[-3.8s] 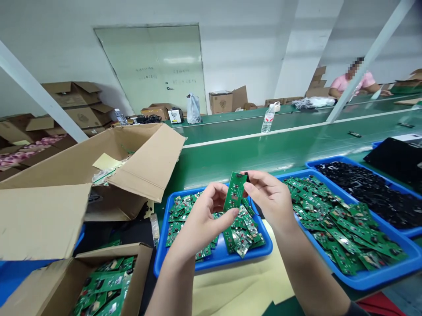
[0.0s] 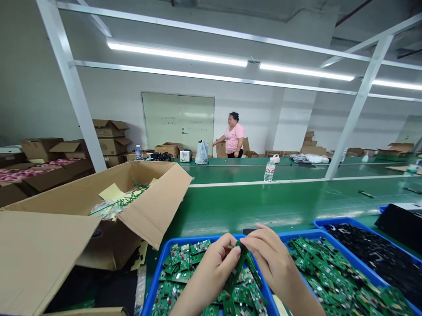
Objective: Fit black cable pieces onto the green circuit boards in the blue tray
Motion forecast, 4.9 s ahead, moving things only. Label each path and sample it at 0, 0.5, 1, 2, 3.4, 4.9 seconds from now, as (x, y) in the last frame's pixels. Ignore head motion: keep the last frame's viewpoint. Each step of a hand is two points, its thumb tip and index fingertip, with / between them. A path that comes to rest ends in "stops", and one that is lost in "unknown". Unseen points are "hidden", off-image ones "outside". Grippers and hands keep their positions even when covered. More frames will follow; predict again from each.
green circuit board: (237, 263) (240, 264) (228, 262) (246, 252) (245, 252) hidden
thin black cable strip: (251, 233) (251, 242) (247, 232) (264, 246) (290, 298) hidden
left hand: (244, 245)/(236, 259) (247, 248)/(237, 262) (232, 242)/(231, 252) (249, 255)/(253, 241) (243, 254)/(247, 237) (252, 269)/(249, 254)
right hand: (255, 245)/(240, 245) (252, 248)/(241, 232) (247, 266)/(238, 256) (256, 245)/(255, 253) (253, 264)/(240, 238) unknown

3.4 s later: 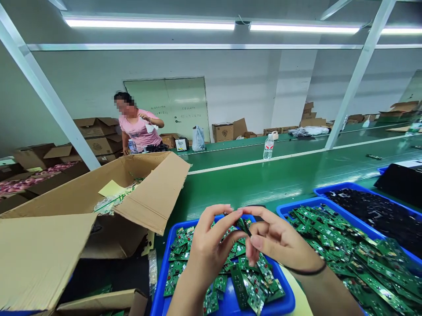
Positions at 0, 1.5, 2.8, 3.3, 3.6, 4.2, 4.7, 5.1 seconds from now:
green circuit board: (243, 228) hidden hidden hidden hidden (240, 236) (242, 235) (252, 235)
thin black cable strip: (290, 266) hidden hidden hidden hidden (260, 227) (268, 230) (276, 240)
left hand: (241, 230)/(244, 214) (252, 242)/(248, 229) unknown

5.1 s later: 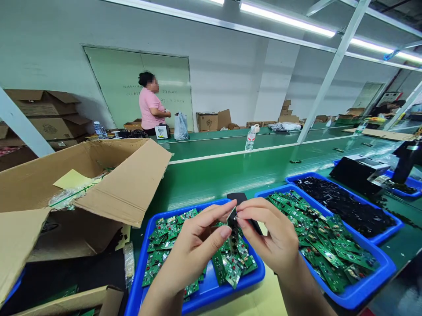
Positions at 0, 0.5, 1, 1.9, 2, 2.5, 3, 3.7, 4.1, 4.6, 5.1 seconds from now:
green circuit board: (233, 223) (225, 220) (221, 219) (236, 238) (236, 242) (230, 254) (221, 217) (227, 218) (229, 217) (234, 222) (237, 220)
thin black cable strip: (255, 226) (266, 273) (263, 266) (261, 227) (261, 229) (247, 215) (237, 205) (269, 248) (268, 256) (269, 258) (264, 255)
left hand: (233, 228)/(238, 204) (217, 218)/(225, 204) (222, 224)/(223, 202) (235, 240)/(252, 220) (235, 240)/(254, 224) (237, 249)/(249, 259) (215, 219)/(224, 204) (220, 221)/(231, 215) (223, 220)/(228, 210) (229, 230)/(235, 209) (234, 229)/(240, 199)
right hand: (242, 220)/(237, 221) (236, 230)/(236, 235) (235, 228)/(237, 230) (245, 217)/(240, 220) (246, 217)/(238, 220) (242, 225)/(227, 230) (296, 233)/(279, 207) (251, 226)/(223, 206) (238, 222)/(220, 203) (238, 225)/(219, 203) (237, 226)/(229, 193)

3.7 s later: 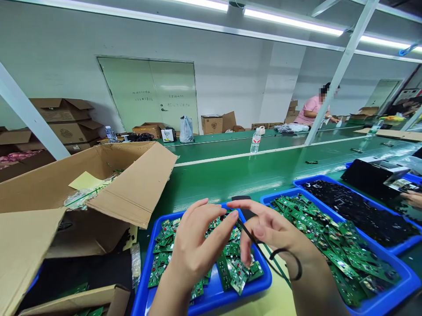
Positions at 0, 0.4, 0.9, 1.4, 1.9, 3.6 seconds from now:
green circuit board: (231, 221) (233, 220) (238, 225) (241, 223) (244, 218) (236, 229)
thin black cable strip: (274, 253) (273, 261) (274, 263) (269, 259) hidden hidden
left hand: (224, 224)/(235, 218) (227, 223)/(232, 213) (233, 233)/(239, 212) (238, 232)/(244, 202) (238, 230)/(254, 209) (227, 224)/(235, 211)
right hand: (255, 230)/(227, 209) (242, 225)/(224, 205) (242, 228)/(224, 206) (242, 229)/(233, 196) (241, 229)/(227, 193) (241, 223)/(219, 202)

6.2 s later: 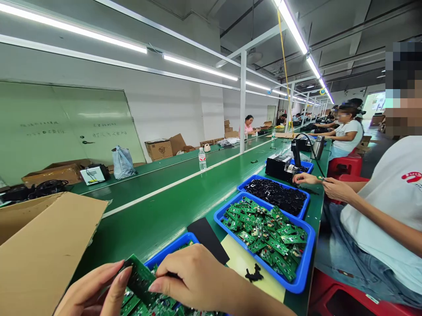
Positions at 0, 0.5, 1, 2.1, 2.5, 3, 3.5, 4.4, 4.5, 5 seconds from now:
green circuit board: (140, 281) (116, 296) (167, 270) (166, 300) (153, 296) (119, 315) outside outside outside outside
thin black cable strip: hidden hidden hidden hidden (165, 279) (146, 285) (178, 301) (190, 270) (191, 273) (193, 294)
right hand: (140, 294)/(151, 288) (156, 276)/(153, 264) (153, 305)/(148, 264) (162, 276)/(154, 234) (167, 285)/(162, 252) (195, 297)/(172, 281) (166, 284)/(155, 276) (189, 265)/(171, 250) (191, 262)/(173, 247) (174, 313)/outside

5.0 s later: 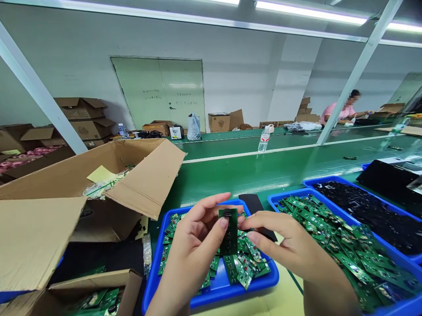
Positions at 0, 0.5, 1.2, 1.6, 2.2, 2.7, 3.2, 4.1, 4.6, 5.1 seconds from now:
green circuit board: (228, 232) (226, 224) (229, 221) (262, 236) (386, 276) hidden hidden hidden hidden hidden
left hand: (233, 220)/(232, 198) (226, 211)/(220, 200) (219, 207)/(215, 200) (260, 224)/(256, 215) (224, 219)/(220, 208) (226, 220)/(223, 214) (225, 220)/(220, 211) (225, 221)/(221, 211) (223, 223)/(219, 216) (288, 257)/(289, 232)
right hand: (249, 236)/(239, 238) (236, 234)/(242, 251) (240, 241)/(237, 243) (269, 259)/(272, 260) (364, 251)/(364, 257) (375, 256)/(381, 257) unknown

